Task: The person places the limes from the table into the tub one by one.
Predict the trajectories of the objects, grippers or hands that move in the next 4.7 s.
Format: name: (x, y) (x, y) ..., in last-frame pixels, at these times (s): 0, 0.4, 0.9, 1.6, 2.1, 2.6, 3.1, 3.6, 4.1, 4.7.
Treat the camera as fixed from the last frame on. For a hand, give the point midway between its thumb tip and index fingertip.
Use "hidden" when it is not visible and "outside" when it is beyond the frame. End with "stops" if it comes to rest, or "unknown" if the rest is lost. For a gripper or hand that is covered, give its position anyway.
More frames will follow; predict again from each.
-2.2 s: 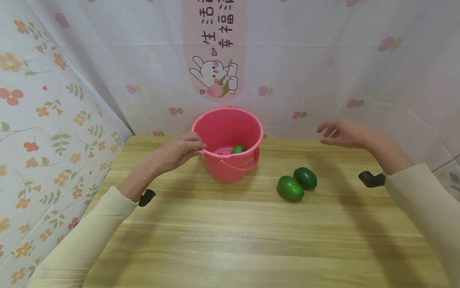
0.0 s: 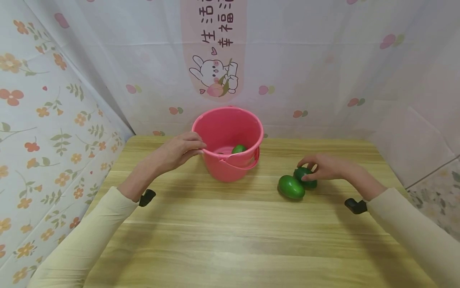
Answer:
dark green lime: (305, 178) (305, 178) (304, 178) (304, 177) (304, 178) (305, 177) (309, 169) (312, 155) (309, 145) (306, 139)
right hand: (303, 175) (302, 175) (302, 175) (302, 175) (302, 175) (302, 175) (306, 168) (310, 153) (309, 145) (306, 139)

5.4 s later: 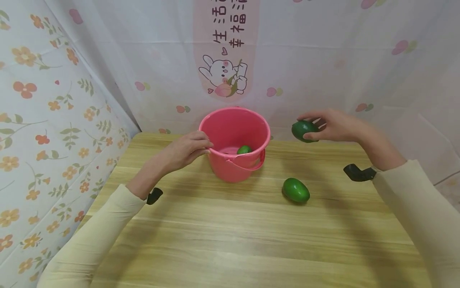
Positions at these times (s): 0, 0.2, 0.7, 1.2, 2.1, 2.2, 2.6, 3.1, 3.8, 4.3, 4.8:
dark green lime: (305, 131) (304, 129) (297, 126) (292, 126) (287, 126) (288, 125) (283, 125) (271, 121) (250, 122) (239, 127) (238, 131)
right hand: (305, 130) (303, 129) (297, 125) (291, 125) (287, 125) (288, 125) (282, 124) (269, 123) (248, 122) (237, 129) (236, 132)

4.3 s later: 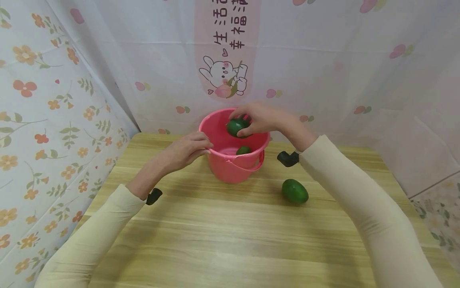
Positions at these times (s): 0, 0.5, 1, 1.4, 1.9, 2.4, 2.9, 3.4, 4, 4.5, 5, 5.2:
right hand: (237, 129) (236, 132) (240, 128) (248, 124) (278, 120) (296, 126) (304, 135) (308, 145) (305, 157) (300, 173) (298, 183) (297, 185)

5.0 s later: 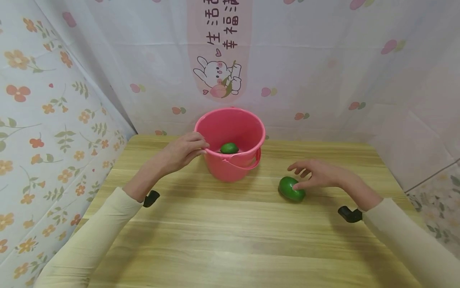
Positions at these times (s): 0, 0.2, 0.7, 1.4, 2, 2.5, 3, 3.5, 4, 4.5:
bright green lime: (291, 189) (291, 189) (290, 189) (290, 189) (291, 187) (296, 172) (300, 156) (299, 144) (298, 139) (295, 136)
right hand: (294, 180) (293, 183) (291, 186) (290, 186) (292, 185) (296, 170) (299, 156) (299, 145) (299, 139) (295, 137)

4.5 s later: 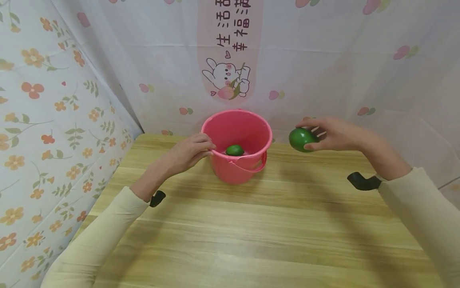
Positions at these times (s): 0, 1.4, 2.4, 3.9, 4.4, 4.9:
bright green lime: (303, 140) (297, 130) (283, 120) (254, 119) (250, 118) (244, 120)
right hand: (304, 141) (299, 130) (283, 120) (252, 120) (248, 119) (240, 121)

